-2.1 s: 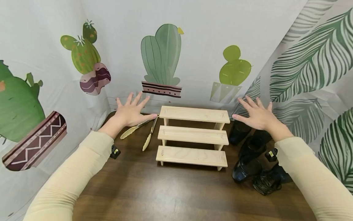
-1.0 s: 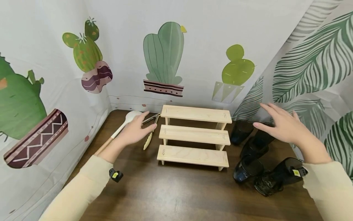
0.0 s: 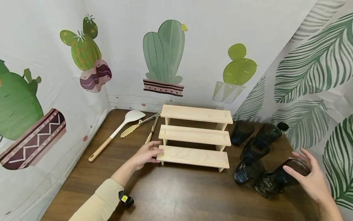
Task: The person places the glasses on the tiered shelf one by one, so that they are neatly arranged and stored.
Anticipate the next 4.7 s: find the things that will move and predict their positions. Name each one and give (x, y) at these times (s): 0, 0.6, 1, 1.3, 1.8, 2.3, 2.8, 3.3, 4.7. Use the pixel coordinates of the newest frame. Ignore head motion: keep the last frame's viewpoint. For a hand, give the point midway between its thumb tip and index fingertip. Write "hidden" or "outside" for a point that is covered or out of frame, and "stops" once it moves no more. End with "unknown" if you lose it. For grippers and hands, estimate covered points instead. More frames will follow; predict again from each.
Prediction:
tall blue glass: (291, 173) (291, 173) (291, 172) (294, 167) (295, 148) (274, 126) (243, 110) (214, 103) (180, 99)
right hand: (296, 157) (290, 168) (287, 170) (291, 163) (294, 142) (276, 122) (244, 106) (214, 97) (180, 93)

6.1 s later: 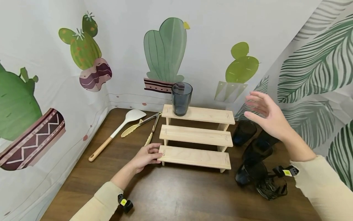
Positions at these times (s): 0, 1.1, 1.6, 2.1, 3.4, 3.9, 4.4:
tall blue glass: (257, 151) (257, 151) (258, 150) (260, 148) (257, 112) (237, 103) (226, 102)
right hand: (249, 103) (261, 148) (261, 149) (263, 146) (261, 106) (240, 96) (228, 95)

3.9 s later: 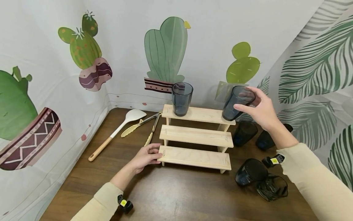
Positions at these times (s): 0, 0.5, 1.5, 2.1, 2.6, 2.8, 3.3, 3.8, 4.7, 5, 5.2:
tall blue glass: (238, 103) (226, 103) stops
short smoky gray glass: (252, 173) (252, 173) (252, 173) (252, 173) (252, 173) (252, 173) (252, 172) (249, 161) (217, 127) (205, 124) (193, 124)
right hand: (241, 96) (229, 95) (234, 96) (257, 122) (256, 157) (254, 166) (252, 172) (251, 160) (220, 123) (206, 119) (194, 118)

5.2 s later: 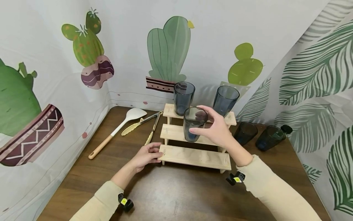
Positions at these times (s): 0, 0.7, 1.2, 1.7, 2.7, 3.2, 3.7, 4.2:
short smoky gray glass: (194, 124) (183, 123) stops
right hand: (195, 118) (183, 117) (182, 118) (206, 113) (282, 160) (276, 181) (273, 185) (273, 187)

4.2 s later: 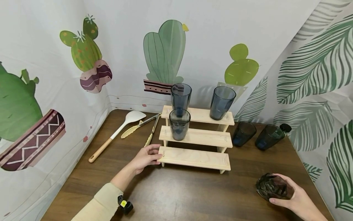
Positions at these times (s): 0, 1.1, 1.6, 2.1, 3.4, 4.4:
twisted olive glass tumbler: (271, 187) (256, 159) (234, 140) (222, 135) (217, 134) (217, 134)
right hand: (273, 186) (258, 159) (237, 141) (223, 134) (235, 123) (248, 127)

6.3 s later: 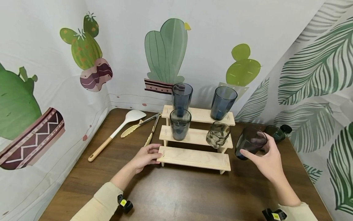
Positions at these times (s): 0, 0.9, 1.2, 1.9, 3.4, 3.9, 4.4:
short smoky gray glass: (250, 143) (207, 154) (191, 151) (181, 149) stops
right hand: (252, 142) (206, 154) (191, 152) (180, 149) (277, 129) (276, 135) (272, 136)

